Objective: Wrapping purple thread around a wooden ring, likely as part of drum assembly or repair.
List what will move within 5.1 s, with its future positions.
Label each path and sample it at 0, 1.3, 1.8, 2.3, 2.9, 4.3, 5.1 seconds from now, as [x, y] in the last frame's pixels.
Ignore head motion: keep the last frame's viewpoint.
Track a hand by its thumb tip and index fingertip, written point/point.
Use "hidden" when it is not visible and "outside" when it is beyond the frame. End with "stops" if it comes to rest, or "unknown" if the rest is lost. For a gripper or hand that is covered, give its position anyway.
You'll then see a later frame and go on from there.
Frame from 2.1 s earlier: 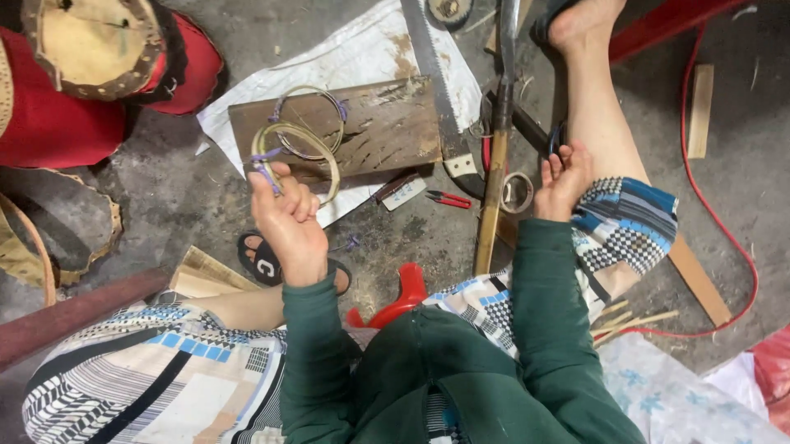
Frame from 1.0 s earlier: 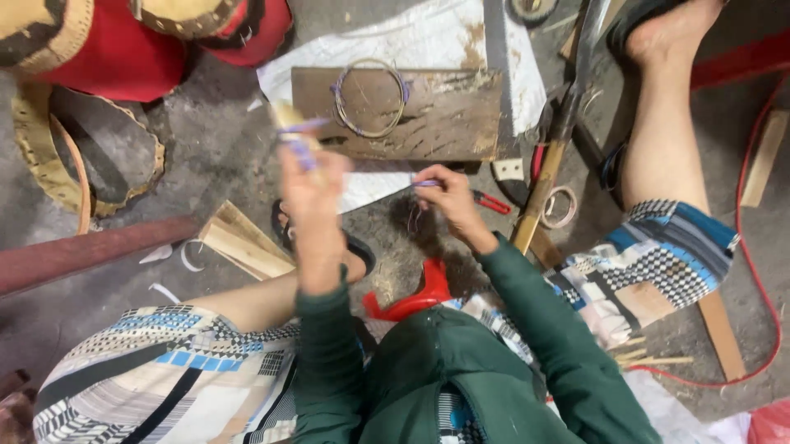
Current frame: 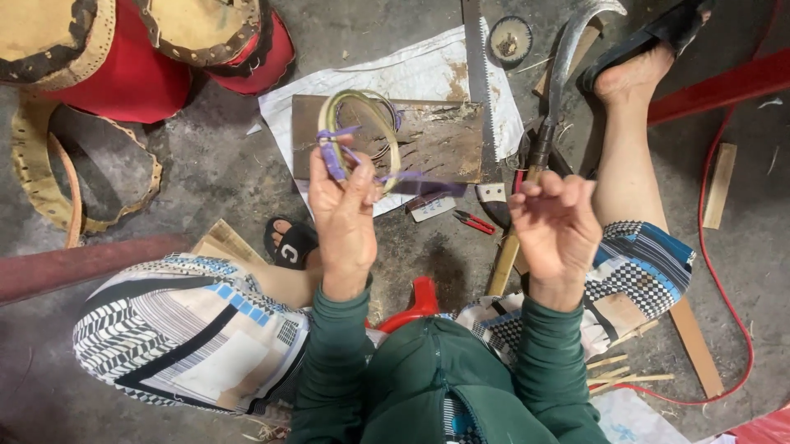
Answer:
large bamboo ring: [360, 142] [447, 173] [471, 181] [484, 233] [474, 197] [459, 175] [452, 175]
purple thread: [438, 186] [519, 246] [535, 250] [539, 243] [507, 212] [489, 211] [520, 214]
left hand: [366, 163]/[344, 139] [376, 170]/[412, 169] [388, 174]/[433, 190] [448, 214]/[472, 226] [426, 178]/[443, 193] [436, 190]/[453, 159] [456, 209]/[471, 180]
right hand: [593, 184]/[571, 201] [527, 209]/[518, 209] [541, 215]/[535, 217] [531, 237]/[526, 245] [532, 165]/[523, 169] [477, 192]/[481, 204] [487, 186]/[487, 192]

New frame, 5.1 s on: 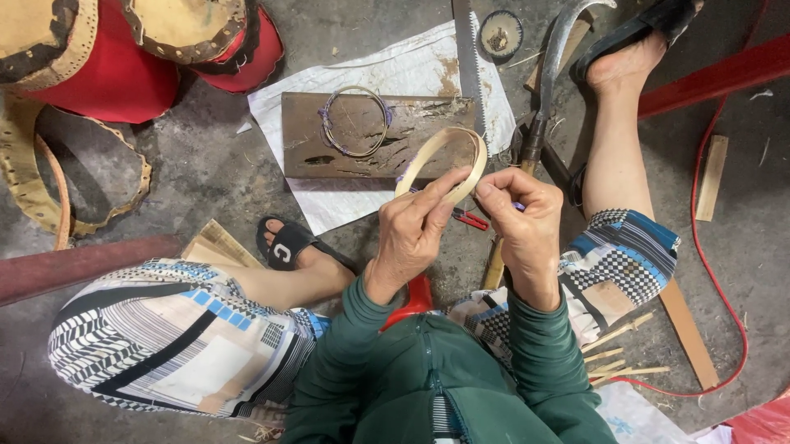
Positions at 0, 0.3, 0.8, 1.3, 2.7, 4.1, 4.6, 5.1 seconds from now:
large bamboo ring: [442, 170] [446, 172] [443, 171] [432, 169] [456, 210] [438, 208] [463, 222] [437, 207]
purple thread: [509, 203] [508, 202] [472, 188] [480, 202] [479, 193] [450, 193] [474, 217] [431, 182]
left hand: [447, 204]/[462, 174] [455, 206]/[461, 162] [458, 207]/[471, 170] [447, 193]/[447, 158] [471, 230]/[483, 244] [417, 180]/[421, 187] [471, 226]/[465, 220] [426, 187]/[422, 184]
right hand: [477, 181]/[478, 187] [490, 179]/[487, 191] [484, 180]/[488, 195] [469, 181]/[470, 173] [454, 129]/[469, 146] [460, 227]/[456, 234] [458, 195]/[458, 209] [523, 136]/[511, 134]

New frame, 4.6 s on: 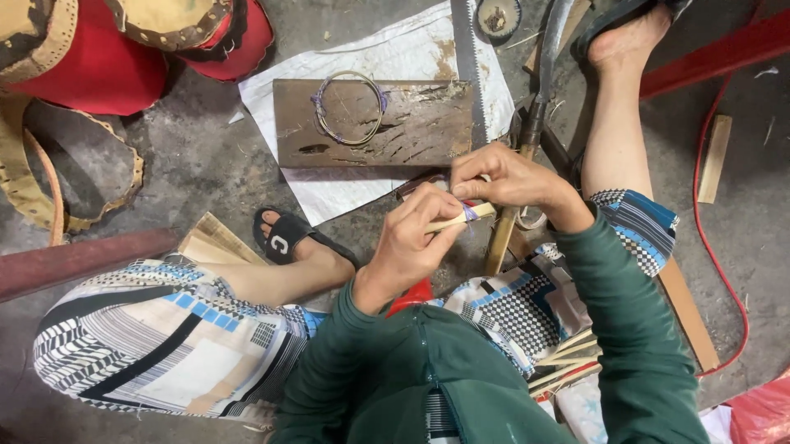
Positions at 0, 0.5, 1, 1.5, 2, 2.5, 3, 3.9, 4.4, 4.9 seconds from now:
large bamboo ring: [457, 218] [430, 202] [429, 186] [436, 202] [467, 227] [443, 204] [445, 203] [455, 237] [443, 200] [454, 198]
purple thread: [469, 212] [424, 177] [432, 177] [436, 178] [475, 220] [426, 172] [428, 174] [465, 201] [430, 167] [442, 173]
left hand: [465, 222]/[459, 216] [420, 181]/[415, 178] [429, 182]/[420, 180] [429, 183]/[430, 183] [475, 234]/[475, 209] [421, 179]/[417, 171] [427, 180]/[422, 174] [447, 199]/[459, 187] [415, 177]/[425, 157] [426, 184]/[432, 163]
right hand: [453, 189]/[454, 203] [519, 127]/[508, 124] [437, 194]/[437, 186] [444, 231]/[433, 220] [440, 170]/[430, 162] [490, 184]/[479, 181] [427, 184]/[423, 194] [467, 153]/[465, 163] [513, 150]/[503, 134] [424, 186]/[422, 173]

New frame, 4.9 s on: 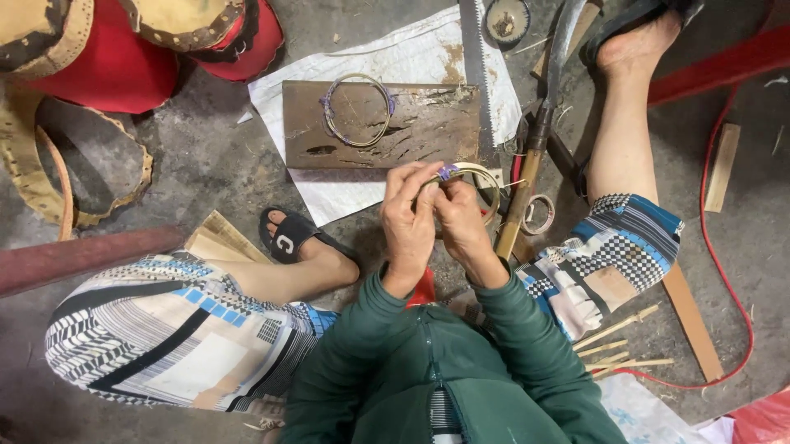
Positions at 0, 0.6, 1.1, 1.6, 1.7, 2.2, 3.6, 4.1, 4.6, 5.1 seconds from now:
large bamboo ring: [460, 197] [448, 191] [454, 194] [437, 186] [442, 206] [469, 229] [484, 196] [487, 191] [440, 162] [471, 179]
purple thread: [448, 173] [437, 165] [448, 171] [433, 168] [445, 181] [473, 199] [461, 176] [456, 175] [460, 185] [469, 199]
left hand: [433, 182]/[439, 162] [426, 178]/[429, 155] [434, 184]/[438, 162] [422, 180]/[427, 163] [435, 187]/[443, 173] [456, 203]/[463, 184] [451, 195]/[454, 170] [453, 197]/[460, 173] [464, 207]/[459, 188] [479, 228]/[477, 207]
right hand: [430, 185]/[428, 173] [422, 197]/[423, 169] [436, 185]/[438, 188] [438, 198]/[437, 203] [454, 185]/[455, 192] [450, 194]/[455, 198] [452, 192]/[453, 196] [477, 185]/[476, 191] [475, 211]/[472, 210] [490, 230]/[493, 215]

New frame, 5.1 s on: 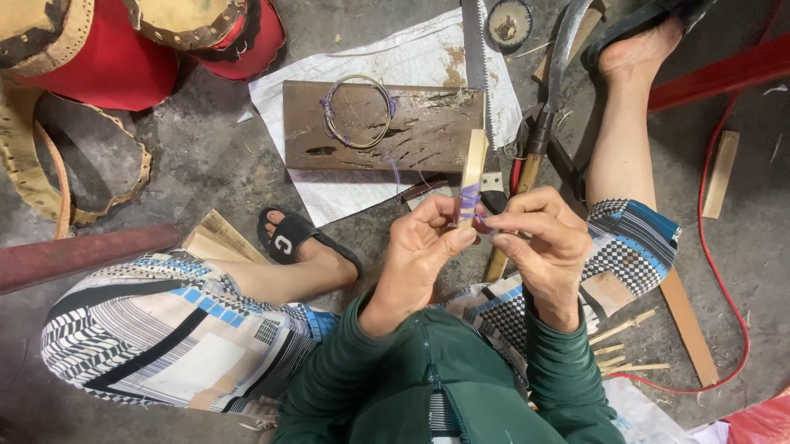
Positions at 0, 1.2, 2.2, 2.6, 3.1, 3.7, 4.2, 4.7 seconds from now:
large bamboo ring: [472, 183] [448, 171] [438, 180] [444, 181] [449, 179] [458, 183] [466, 186] [468, 190]
purple thread: [469, 202] [470, 207] [462, 210] [462, 208] [468, 208] [478, 207] [485, 208] [500, 211]
left hand: [478, 231]/[477, 211] [468, 232]/[461, 204] [464, 235]/[448, 212] [465, 236]/[446, 212] [470, 229]/[460, 220] [473, 233]/[465, 219] [483, 238]/[472, 223] [490, 238]/[491, 235]
right hand: [490, 233]/[493, 219] [476, 226]/[479, 223] [470, 219]/[480, 226] [469, 215]/[480, 224] [477, 223]/[483, 221] [479, 220]/[488, 224] [490, 214]/[497, 222] [495, 224]/[494, 225]

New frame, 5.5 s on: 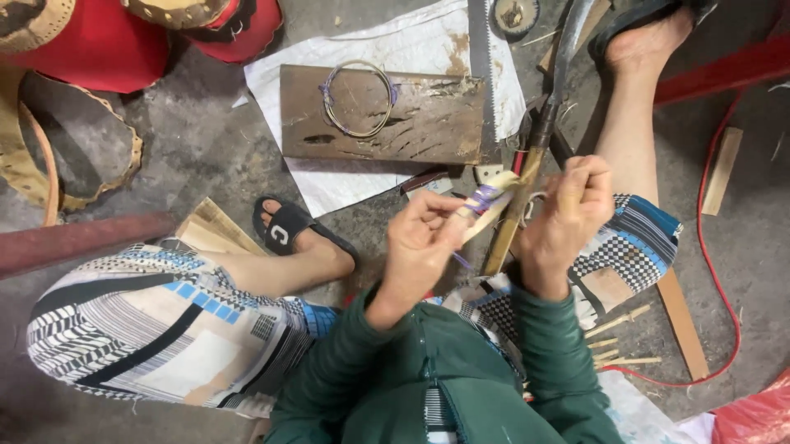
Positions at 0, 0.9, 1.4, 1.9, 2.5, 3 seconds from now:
large bamboo ring: [484, 212] [476, 239] [426, 226] [407, 208] [409, 209] [413, 202]
purple thread: [483, 199] [481, 192] [432, 192] [416, 171] [428, 172] [430, 171]
red thread snips: [476, 204] [476, 204] [465, 204] [461, 204] [465, 195] [455, 191]
left hand: [468, 220]/[464, 202] [440, 195]/[441, 194] [408, 180]/[413, 184] [375, 156]/[378, 160] [399, 166]/[404, 171] [420, 176]/[422, 178]
right hand: [558, 166]/[552, 188] [492, 187]/[482, 178] [449, 194]/[442, 187] [469, 211]/[469, 204] [455, 193]/[460, 177] [439, 187]/[450, 184]

